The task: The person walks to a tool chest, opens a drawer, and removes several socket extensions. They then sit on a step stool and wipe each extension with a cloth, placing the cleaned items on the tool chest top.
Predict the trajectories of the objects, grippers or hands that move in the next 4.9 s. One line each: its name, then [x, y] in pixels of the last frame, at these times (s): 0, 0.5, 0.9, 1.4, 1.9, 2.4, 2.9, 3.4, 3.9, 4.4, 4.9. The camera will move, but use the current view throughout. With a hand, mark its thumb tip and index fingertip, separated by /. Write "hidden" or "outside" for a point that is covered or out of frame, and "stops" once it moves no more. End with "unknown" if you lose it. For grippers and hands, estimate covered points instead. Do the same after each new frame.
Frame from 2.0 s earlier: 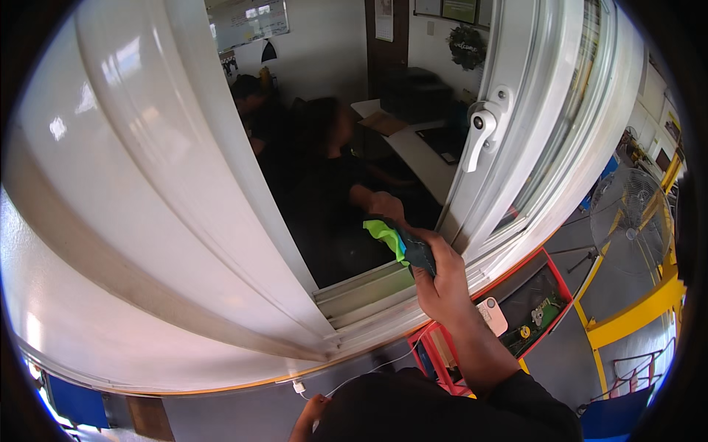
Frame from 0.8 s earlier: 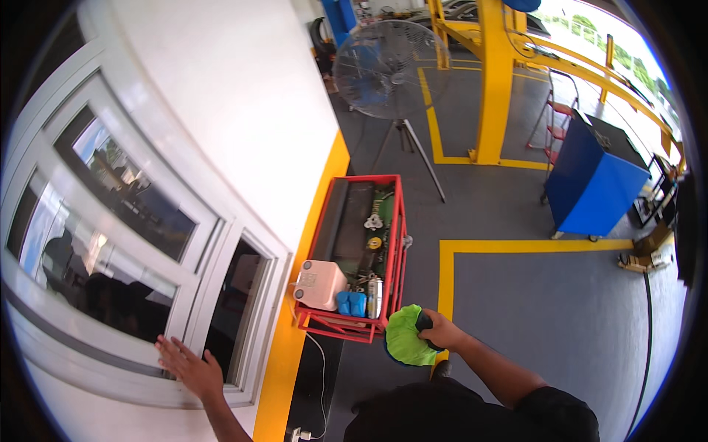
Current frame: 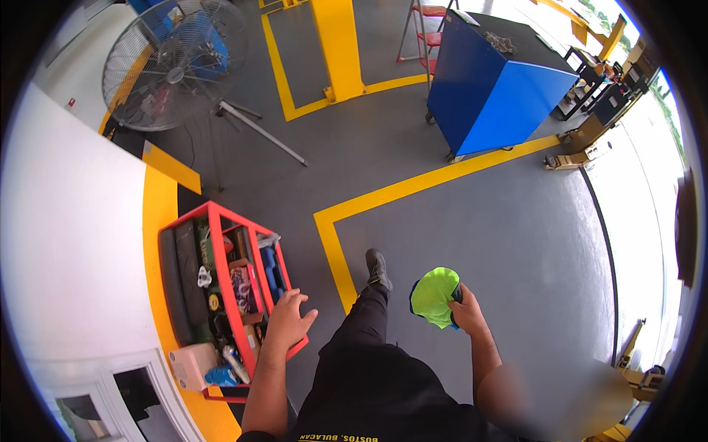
bundle of green and blue cloths: [436, 297] [438, 118] [352, 117] [403, 18] outside [448, 7] [484, 22] [480, 19] stops
bunch of keys: hidden hidden hidden hidden hidden hidden hidden hidden [447, 14] [465, 8] [469, 8]
left hand: [314, 312]/[304, 299] [445, 112]/[445, 120] [360, 113]/[354, 112] [399, 18]/[405, 27] [393, 58]/[389, 64] [392, 53]/[388, 53] [401, 72]/[394, 75] [391, 49]/[386, 53] [448, 13]/[450, 18] [464, 7]/[471, 12] [468, 7]/[472, 10]
right hand: [449, 303]/[447, 288] [440, 134]/[443, 117] [458, 44]/[455, 43] [412, 14]/[420, 18] outside [445, 7]/[453, 8] [479, 16]/[496, 24] [477, 16]/[492, 20] stops

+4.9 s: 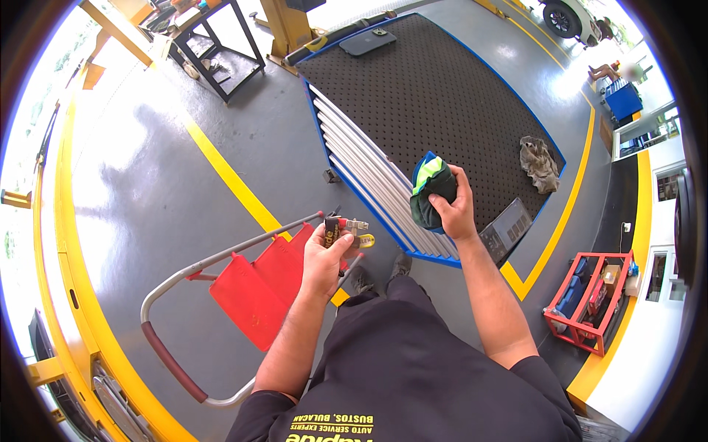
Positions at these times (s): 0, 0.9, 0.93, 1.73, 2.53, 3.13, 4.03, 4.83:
bundle of green and blue cloths: [433, 191] [400, 280] [401, 280] [411, 271] [406, 267] [442, 185] stops
bunch of keys: [344, 232] [376, 258] [376, 258] [379, 268] [360, 256] [377, 193] [363, 187] [370, 170]
left hand: [348, 235]/[346, 223] [367, 254]/[360, 247] [367, 256]/[356, 246] [388, 256]/[385, 247] [375, 242]/[370, 228] [369, 185]/[368, 179] [373, 182]/[372, 182] [382, 169]/[372, 156]
right hand: [433, 193]/[438, 172] [393, 245]/[396, 248] [393, 244]/[395, 248] [399, 242]/[394, 242] [393, 240]/[396, 219] [449, 161]/[448, 162] [449, 163]/[449, 162] [441, 165]/[443, 162]

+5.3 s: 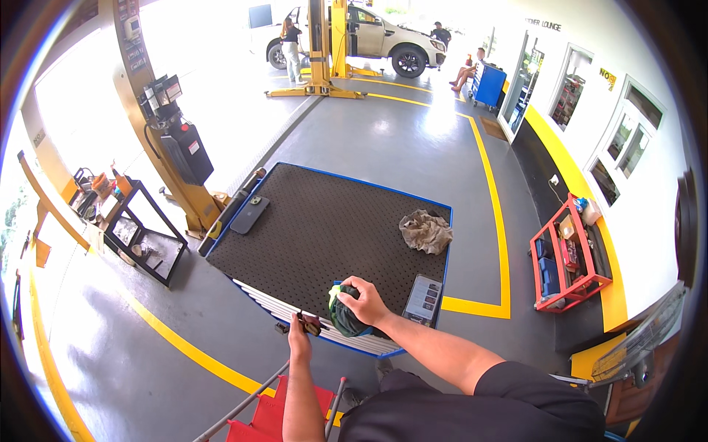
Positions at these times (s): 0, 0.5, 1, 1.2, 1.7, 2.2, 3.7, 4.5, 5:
bundle of green and blue cloths: [347, 309] [346, 310] [349, 309] [352, 309] [364, 300] [378, 285] [367, 299] [350, 313] [351, 314]
bunch of keys: [308, 324] [288, 318] [294, 335] [320, 391] [351, 427] [376, 432] hidden hidden hidden
left hand: [292, 314]/[307, 321] [301, 317]/[296, 318] [296, 337]/[292, 335] [307, 377]/[308, 374] [355, 429]/[357, 434] [383, 439]/[379, 430] [364, 426]/[358, 434] [311, 441]/outside outside
right hand: [341, 294]/[342, 289] [341, 293]/[344, 289] [346, 291]/[347, 290] [349, 289]/[350, 287] [356, 277]/[354, 275] [366, 264]/[362, 262] [361, 277]/[358, 274] [344, 294]/[344, 290] [344, 303]/[349, 296]

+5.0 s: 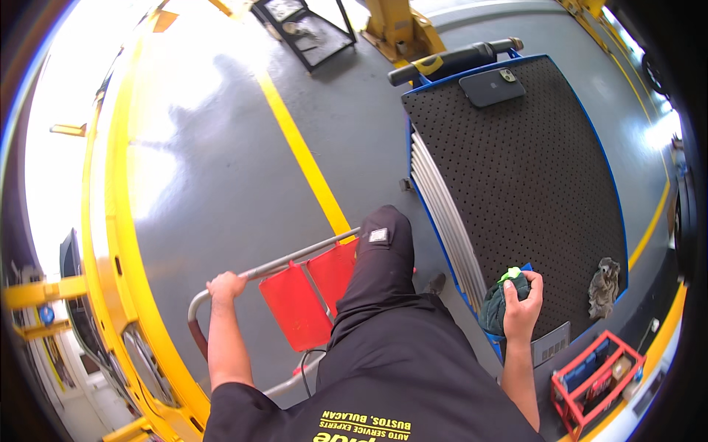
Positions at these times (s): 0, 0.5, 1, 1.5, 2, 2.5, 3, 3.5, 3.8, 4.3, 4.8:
bundle of green and blue cloths: [504, 298] [500, 296] hidden hidden hidden [316, 403] [362, 376] [428, 328] [498, 280] [504, 279] [506, 275]
left hand: [243, 278]/[231, 280] [256, 292]/[252, 281] [321, 231]/[321, 227] [335, 237]/[335, 236] [214, 272]/[213, 277] [312, 272]/[321, 272] [372, 262]/[371, 254] [370, 257]/[369, 255] [410, 224]/[404, 229] [437, 202]/[440, 199] [411, 211]/[410, 213]
right hand: [510, 283]/[519, 279] [495, 277]/[520, 276] [326, 393]/[330, 381] [311, 372]/[317, 363] [274, 398]/[279, 390] [313, 397]/[322, 387] [341, 319]/[350, 306] [437, 323]/[469, 319] [496, 283]/[518, 278] [508, 280]/[525, 273] [509, 278]/[526, 271]

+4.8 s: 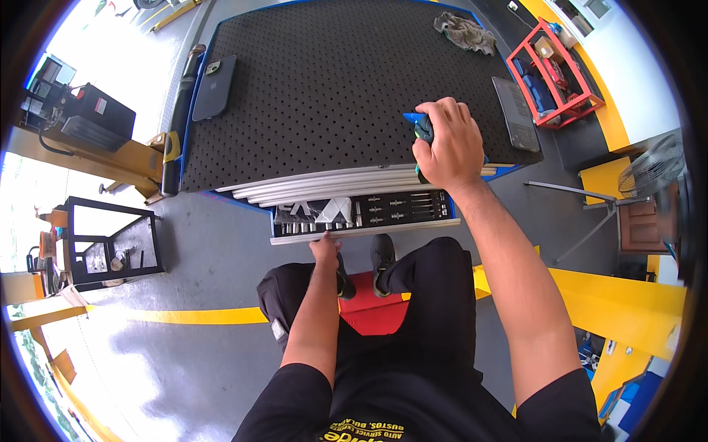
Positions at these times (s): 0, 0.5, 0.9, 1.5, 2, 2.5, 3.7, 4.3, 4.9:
tool chest drawer with socket set: [363, 219] [363, 227] [368, 226] [370, 237] [370, 237] [370, 237] [370, 237] [361, 226] [362, 231]
black printed item in clear plastic bag: [314, 212] [314, 212] [314, 212] [316, 225] [341, 220] [343, 246] [370, 30] [382, 61] [382, 61]
left hand: [325, 230]/[327, 233] [329, 248]/[331, 253] [329, 248]/[330, 250] [308, 233]/[285, 227] [322, 237]/[303, 243] [324, 281]/[326, 271] [301, 28]/[305, 15] [327, 270]/[315, 252] [327, 281]/[321, 265]
right hand: [427, 135]/[425, 111] [422, 133]/[425, 113] [424, 136]/[424, 117] [420, 133]/[421, 115] [424, 137]/[425, 119] [423, 137]/[426, 118] [408, 138]/[414, 116] [433, 134]/[450, 102] [431, 136]/[431, 114]

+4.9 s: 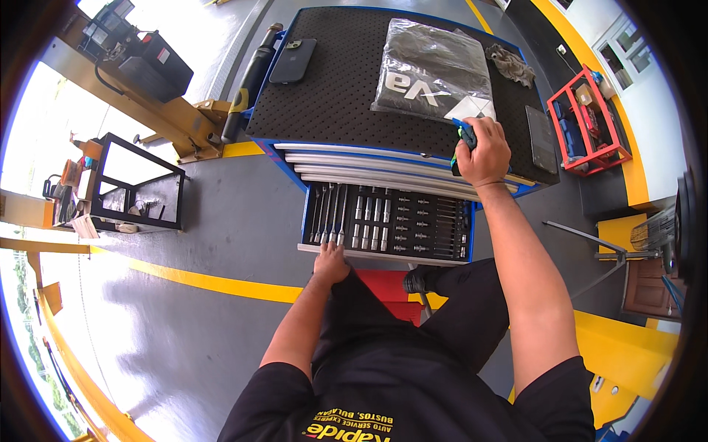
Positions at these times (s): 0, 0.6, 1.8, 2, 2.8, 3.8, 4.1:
short chrome double-ended socket wrench: [314, 215] [314, 215] [314, 215] [314, 215] [311, 222] [346, 103] [346, 103]
left hand: [344, 264]/[341, 248] [335, 254]/[331, 244] [332, 276]/[327, 268] [316, 251]/[309, 247] [310, 239]/[307, 241] [321, 135]/[313, 135] [315, 222]/[310, 218]

